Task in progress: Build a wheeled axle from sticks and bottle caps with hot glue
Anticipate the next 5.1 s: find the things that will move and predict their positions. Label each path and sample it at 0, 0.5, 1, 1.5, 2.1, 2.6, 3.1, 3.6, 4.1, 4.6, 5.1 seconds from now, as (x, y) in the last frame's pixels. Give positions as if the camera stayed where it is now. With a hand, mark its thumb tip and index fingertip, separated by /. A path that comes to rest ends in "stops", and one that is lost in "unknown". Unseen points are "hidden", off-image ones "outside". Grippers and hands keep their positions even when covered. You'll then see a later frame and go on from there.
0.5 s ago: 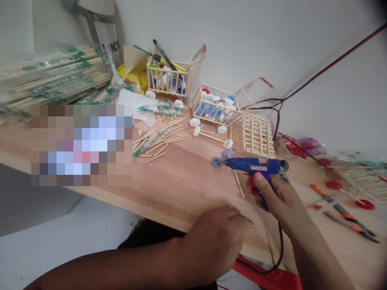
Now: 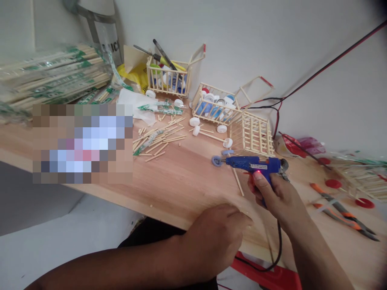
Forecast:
blue hot glue gun: hidden (259, 169) (256, 167) (257, 167) (259, 167) (272, 164) (318, 183) outside (363, 226) (367, 230) (382, 239)
long translucent glue stick: (325, 207) (325, 207) (325, 207) (325, 207) (325, 207) (325, 207) (325, 207) (325, 207) (325, 207) (353, 203) (377, 180)
left hand: (242, 230)/(254, 234) (242, 230)/(254, 233) (242, 229)/(254, 232) (242, 229)/(252, 233) (243, 229)/(252, 234) (242, 229)/(254, 228) (241, 224)/(254, 227) (244, 224)/(253, 224) (289, 219)/(295, 218) (326, 213)/(318, 210) (348, 202)/(325, 205)

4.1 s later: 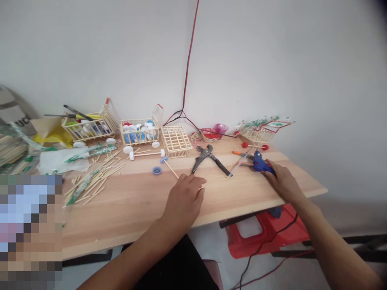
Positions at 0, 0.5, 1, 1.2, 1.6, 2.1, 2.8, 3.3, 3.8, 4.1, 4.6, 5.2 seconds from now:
long translucent glue stick: (240, 161) (246, 155) (237, 138) (251, 131) (231, 132) (227, 145) (217, 157) stops
wooden stick with blue cap wheel: (171, 169) (171, 169) (171, 169) (171, 169) (171, 169) (171, 169) (171, 169) (175, 162) (170, 155) stops
left hand: (200, 187)/(207, 184) (236, 168)/(235, 170) (230, 157)/(227, 165) (229, 164)/(227, 175) (195, 187)/(197, 196) (179, 186)/(180, 193) (157, 180)/(158, 183) (158, 179)/(154, 172) (158, 175)/(156, 175) (159, 175)/(158, 175) stops
right hand: (264, 171)/(264, 160) (266, 173)/(271, 162) (286, 165)/(280, 161) (252, 163)/(241, 161) (201, 168)/(197, 173) (227, 152)/(230, 163) (186, 174)/(192, 176) (177, 173)/(186, 177) (163, 161)/(165, 164) (162, 166)/(164, 166) stops

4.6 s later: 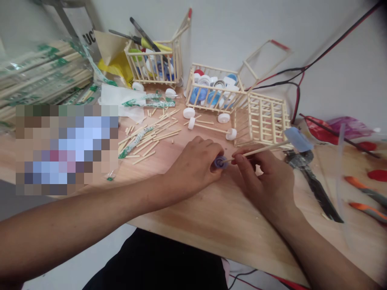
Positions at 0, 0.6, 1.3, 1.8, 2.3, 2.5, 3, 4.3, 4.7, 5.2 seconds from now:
blue bottle cap: (221, 163) (223, 162) (224, 162) (224, 163) (226, 162) (226, 163) (229, 161) (234, 155) stops
wooden stick with blue cap wheel: (259, 151) (261, 151) (261, 151) (261, 150) (261, 149) (257, 150) (262, 148) (268, 139) stops
left hand: (220, 165)/(221, 163) (220, 166)/(224, 162) (221, 167)/(225, 163) (222, 167)/(228, 162) (223, 168)/(229, 163) (223, 168)/(230, 163) (225, 166)/(233, 160) (236, 164)/(237, 152) (234, 162)/(241, 148) (235, 166)/(244, 149)
right hand: (237, 157)/(235, 157) (238, 157)/(237, 158) (237, 158)/(236, 157) (237, 159)/(236, 158) (238, 157)/(237, 159) (238, 157)/(238, 160) (243, 154)/(240, 157) (247, 148)/(243, 154) stops

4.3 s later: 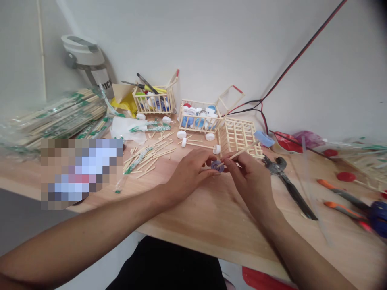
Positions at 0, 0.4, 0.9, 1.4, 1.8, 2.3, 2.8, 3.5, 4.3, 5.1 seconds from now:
wooden stick with blue cap wheel: (240, 152) (240, 152) (240, 153) (241, 155) (239, 154) (240, 153) (233, 146) (236, 150) (232, 150) (232, 148)
right hand: (226, 160)/(225, 165) (226, 159)/(224, 164) (226, 159)/(225, 164) (225, 161)/(226, 168) (224, 161)/(228, 171) (223, 160)/(228, 169) (218, 155)/(222, 164) stops

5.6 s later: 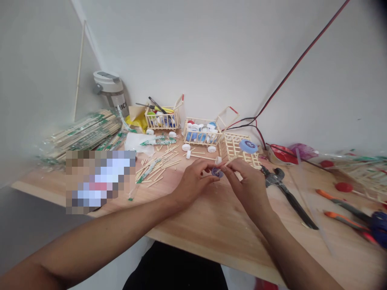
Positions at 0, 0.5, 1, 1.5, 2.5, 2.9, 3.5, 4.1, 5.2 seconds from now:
right hand: (223, 166)/(225, 175) (222, 167)/(223, 175) (224, 167)/(222, 176) (222, 168)/(222, 174) (221, 169)/(218, 170) (220, 168)/(218, 170) (220, 168)/(218, 171) stops

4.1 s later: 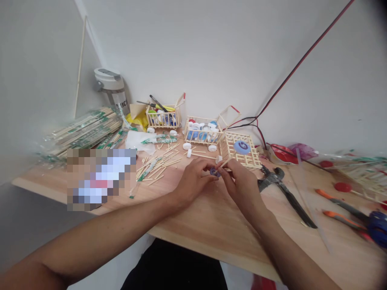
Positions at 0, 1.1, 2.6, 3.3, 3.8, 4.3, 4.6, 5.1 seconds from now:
left hand: (216, 176)/(220, 171) (217, 177)/(219, 171) (218, 176)/(220, 169) (217, 177)/(219, 171) (216, 176)/(219, 171) (216, 177)/(220, 170) (217, 180)/(220, 163) (212, 175)/(218, 162)

